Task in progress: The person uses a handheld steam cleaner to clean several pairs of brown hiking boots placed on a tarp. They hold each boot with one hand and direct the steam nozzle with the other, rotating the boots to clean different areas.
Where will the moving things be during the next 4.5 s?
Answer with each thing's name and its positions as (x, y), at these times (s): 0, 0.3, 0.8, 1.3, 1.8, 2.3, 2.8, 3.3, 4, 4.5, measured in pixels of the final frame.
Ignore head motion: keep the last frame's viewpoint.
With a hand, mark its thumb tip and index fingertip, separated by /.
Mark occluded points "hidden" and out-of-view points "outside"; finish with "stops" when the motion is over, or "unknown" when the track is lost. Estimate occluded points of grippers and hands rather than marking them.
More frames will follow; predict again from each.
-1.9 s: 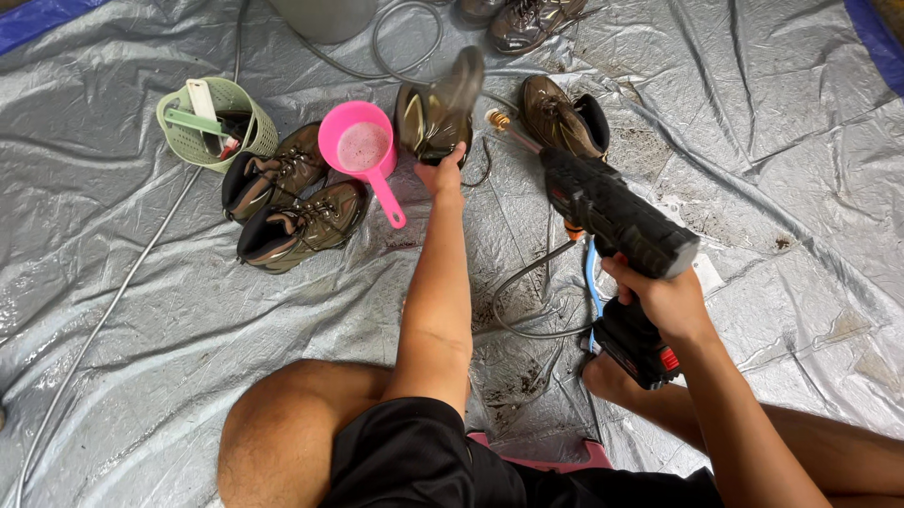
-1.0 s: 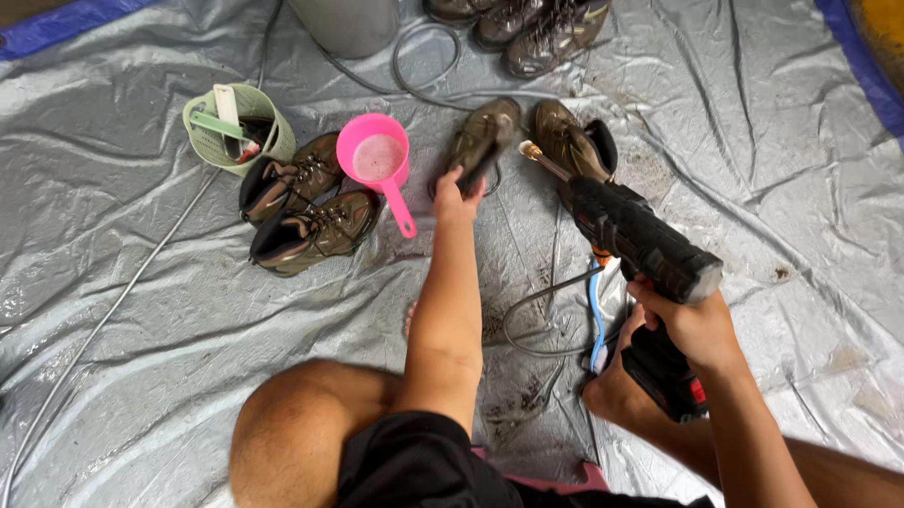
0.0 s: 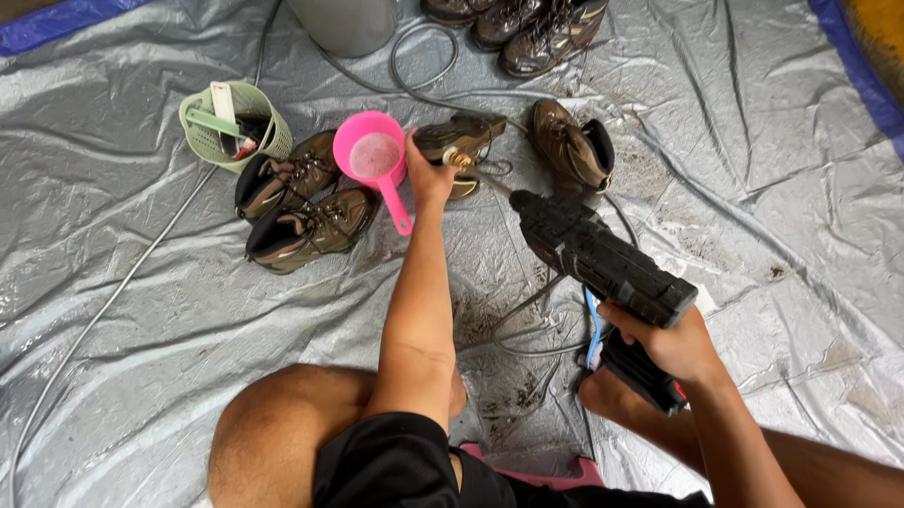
brown hiking boot: (455, 152) (452, 154) (454, 157) (457, 158) (453, 158) (452, 157) (453, 156) (459, 163) (470, 106) (470, 115)
black cordless spray cleaner gun: (603, 262) (605, 258) (605, 262) (607, 254) (611, 250) (608, 252) (594, 259) (631, 240) (659, 230) (631, 236)
left hand: (464, 153)/(417, 125) (459, 143)/(410, 129) (451, 144)/(401, 139) (420, 131)/(404, 142) (443, 135)/(409, 142) (439, 136)/(404, 144) (427, 130)/(410, 135) (451, 143)/(411, 145) (476, 135)/(528, 107) (487, 152)/(521, 93)
right hand: (605, 314)/(616, 330) (600, 312)/(614, 332) (601, 310)/(613, 326) (597, 302)/(606, 315) (595, 295)/(606, 313) (594, 295)/(609, 322) (586, 311)/(599, 324) (609, 277)/(620, 296) (631, 271)/(642, 279) (611, 281)/(617, 284)

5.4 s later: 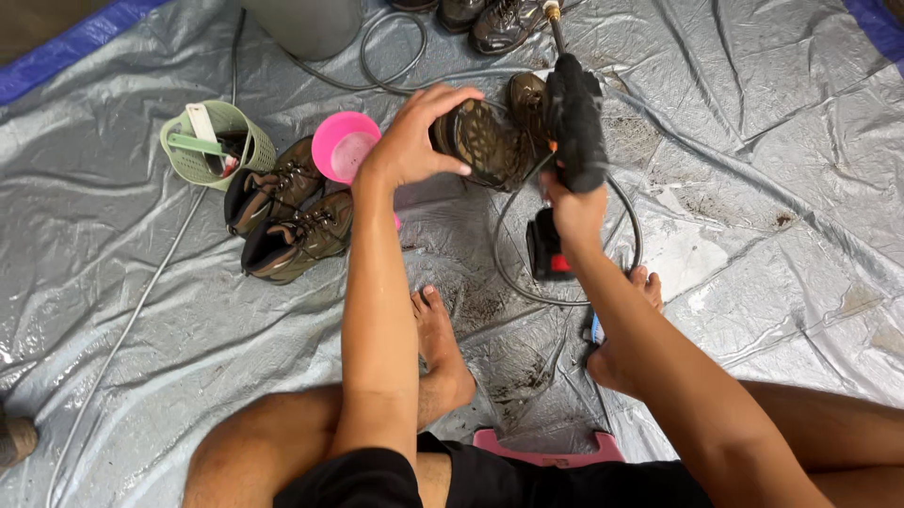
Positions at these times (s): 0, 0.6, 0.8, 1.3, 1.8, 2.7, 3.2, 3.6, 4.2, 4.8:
brown hiking boot: (483, 141) (454, 112) (418, 116) (406, 136) (409, 142) (424, 145) (425, 154) (455, 155) (440, 157) (442, 160)
black cordless spray cleaner gun: (576, 130) (533, 79) (549, 111) (549, 201) (580, 203) (608, 201) (612, 205) (621, 208) (614, 206) (605, 200)
left hand: (466, 176)/(484, 98) (450, 150)/(442, 64) (423, 119)/(380, 63) (399, 112)/(353, 116) (403, 118)/(349, 116) (401, 120)/(364, 133) (414, 129)/(377, 121) (470, 185)/(431, 142) (481, 196)/(457, 160) (449, 186)/(425, 212)
right hand: (544, 180)/(554, 168) (511, 136)/(522, 123) (530, 179)/(538, 167) (534, 256)/(546, 252) (563, 258)/(570, 253) (588, 255)/(598, 251) (594, 258)/(602, 255) (605, 255)/(611, 251) (601, 258)/(605, 251) (590, 247)/(598, 245)

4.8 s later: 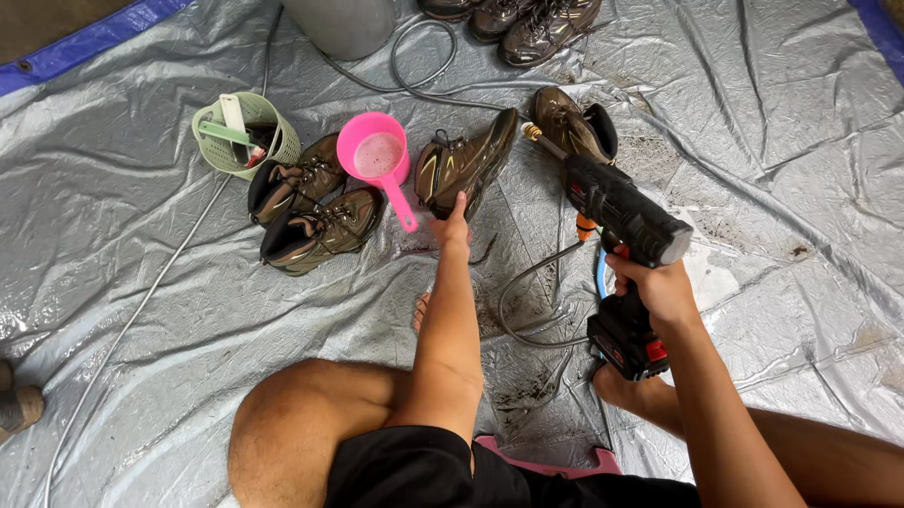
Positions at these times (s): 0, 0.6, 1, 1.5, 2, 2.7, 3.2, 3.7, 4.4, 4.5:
brown hiking boot: (465, 164) (462, 157) (450, 157) (444, 159) (443, 156) (445, 158) (445, 159) (446, 158) (450, 153) (453, 148)
black cordless spray cleaner gun: (626, 213) (640, 221) (621, 211) (607, 213) (620, 206) (627, 217) (612, 219) (603, 229) (615, 247) (612, 252)
left hand: (469, 189)/(443, 213) (453, 180)/(425, 204) (468, 182)/(415, 196) (491, 194)/(479, 147) (482, 205)/(468, 165) (472, 226)/(451, 186) (473, 231)/(450, 186) (472, 231)/(451, 187) (455, 186)/(433, 206) (455, 173)/(425, 188)
right hand: (608, 257)/(616, 256) (616, 265)/(626, 269) (606, 254)/(614, 257) (595, 256)/(603, 267) (604, 251)/(615, 258) (605, 262)/(615, 267) (602, 262)/(611, 267) (597, 272)/(606, 275) (613, 295)/(617, 298) (612, 303)/(618, 303)

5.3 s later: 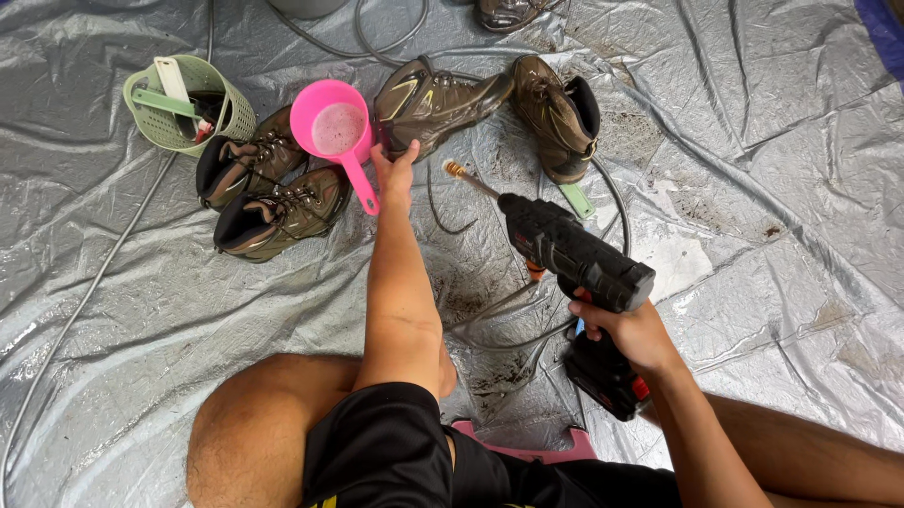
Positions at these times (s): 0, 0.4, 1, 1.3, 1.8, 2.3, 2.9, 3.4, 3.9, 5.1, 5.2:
black cordless spray cleaner gun: (576, 254) (555, 235) (555, 262) (577, 255) (556, 270) (570, 272) (578, 256) (575, 260) (576, 256) (587, 243) (598, 237)
left hand: (421, 138)/(386, 140) (418, 133)/(393, 138) (423, 132)/(395, 138) (425, 135)/(401, 137) (421, 135)/(398, 144) (420, 142)/(400, 150) stops
right hand: (570, 305)/(574, 300) (562, 286)/(581, 298) (560, 309)/(586, 332) (565, 299)/(567, 294) (553, 305)/(554, 313) (565, 312)/(572, 316) (568, 295)/(573, 294) (561, 313)/(564, 300) (563, 309)/(567, 298) (567, 298)/(572, 291) (569, 293)/(574, 286)

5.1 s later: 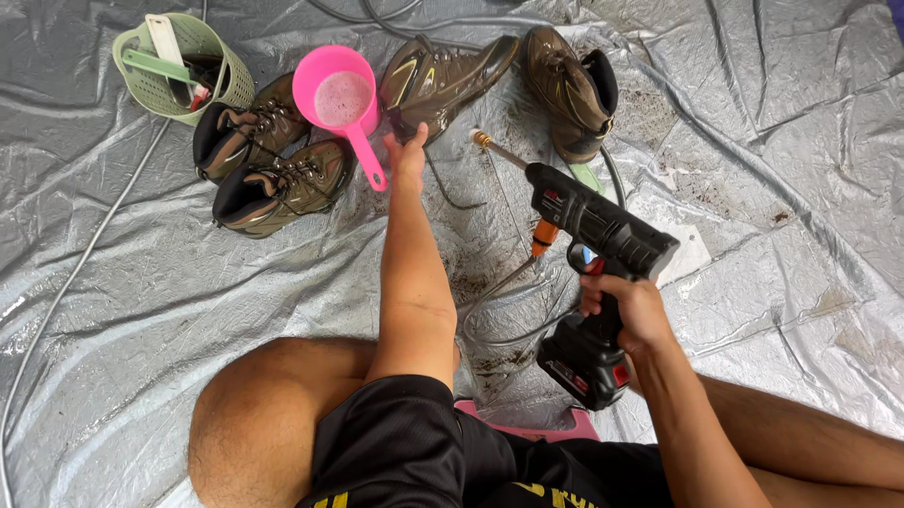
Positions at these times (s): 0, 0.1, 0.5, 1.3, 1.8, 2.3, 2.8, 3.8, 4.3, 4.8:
black cordless spray cleaner gun: (602, 223) (613, 217) (614, 205) (636, 197) (648, 180) (668, 175) (654, 190) (639, 187) stops
left hand: (428, 121)/(398, 127) (429, 122)/(400, 127) (427, 123)/(398, 129) (428, 122)/(401, 127) (419, 127)/(385, 136) (412, 132)/(383, 139) (417, 138)/(393, 111) (445, 183)/(420, 143) (451, 196)/(421, 155) (452, 196)/(421, 153)
right hand: (580, 279)/(584, 272) (581, 274)/(586, 267) (590, 256)/(594, 251) (602, 256)/(605, 251) (616, 237)/(618, 230) (641, 231)/(645, 225) (625, 241)/(627, 236) (612, 240)/(616, 232) (615, 234)/(620, 229) (620, 245)/(628, 241)

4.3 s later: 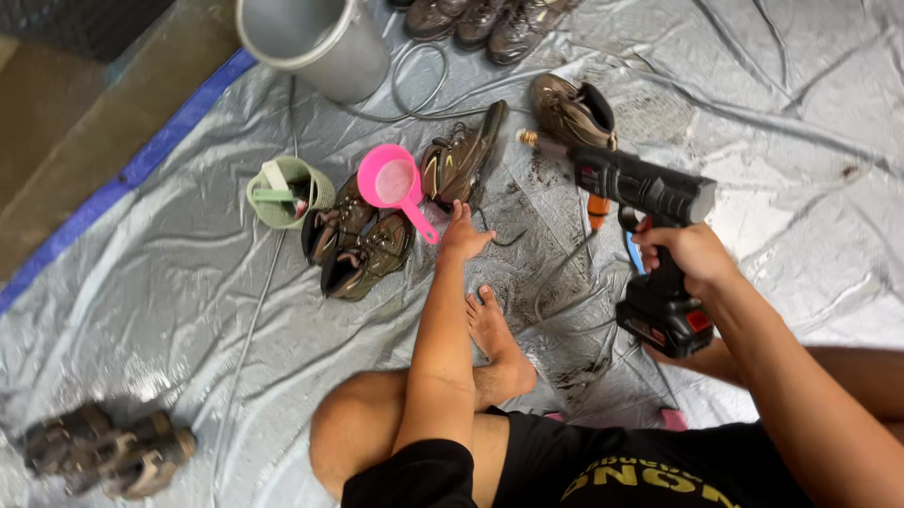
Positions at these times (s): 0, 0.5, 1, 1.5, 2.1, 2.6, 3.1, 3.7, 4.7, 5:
brown hiking boot: (463, 161) (462, 161) (461, 160) (462, 159) (465, 155) (456, 158) (460, 106) (460, 124) stops
black cordless spray cleaner gun: (643, 186) (646, 191) (635, 189) (626, 195) (622, 196) (643, 178) (633, 182) (603, 216) (594, 220) (587, 233)
left hand: (496, 235)/(465, 207) (496, 235)/(464, 205) (499, 237)/(465, 207) (500, 237)/(465, 206) (486, 190)/(469, 183) (510, 119)/(493, 101) (468, 155)/(447, 122) (466, 162)/(464, 183) (475, 165)/(467, 186) (473, 166)/(465, 187)
right hand: (636, 237)/(640, 231) (645, 245)/(652, 240) (635, 241)/(639, 235) (634, 247)/(637, 241) (625, 243)/(625, 242) (636, 227)/(638, 223) (627, 235)/(628, 227) (609, 268)/(608, 262) (599, 270)/(604, 269) (598, 277)/(605, 280)

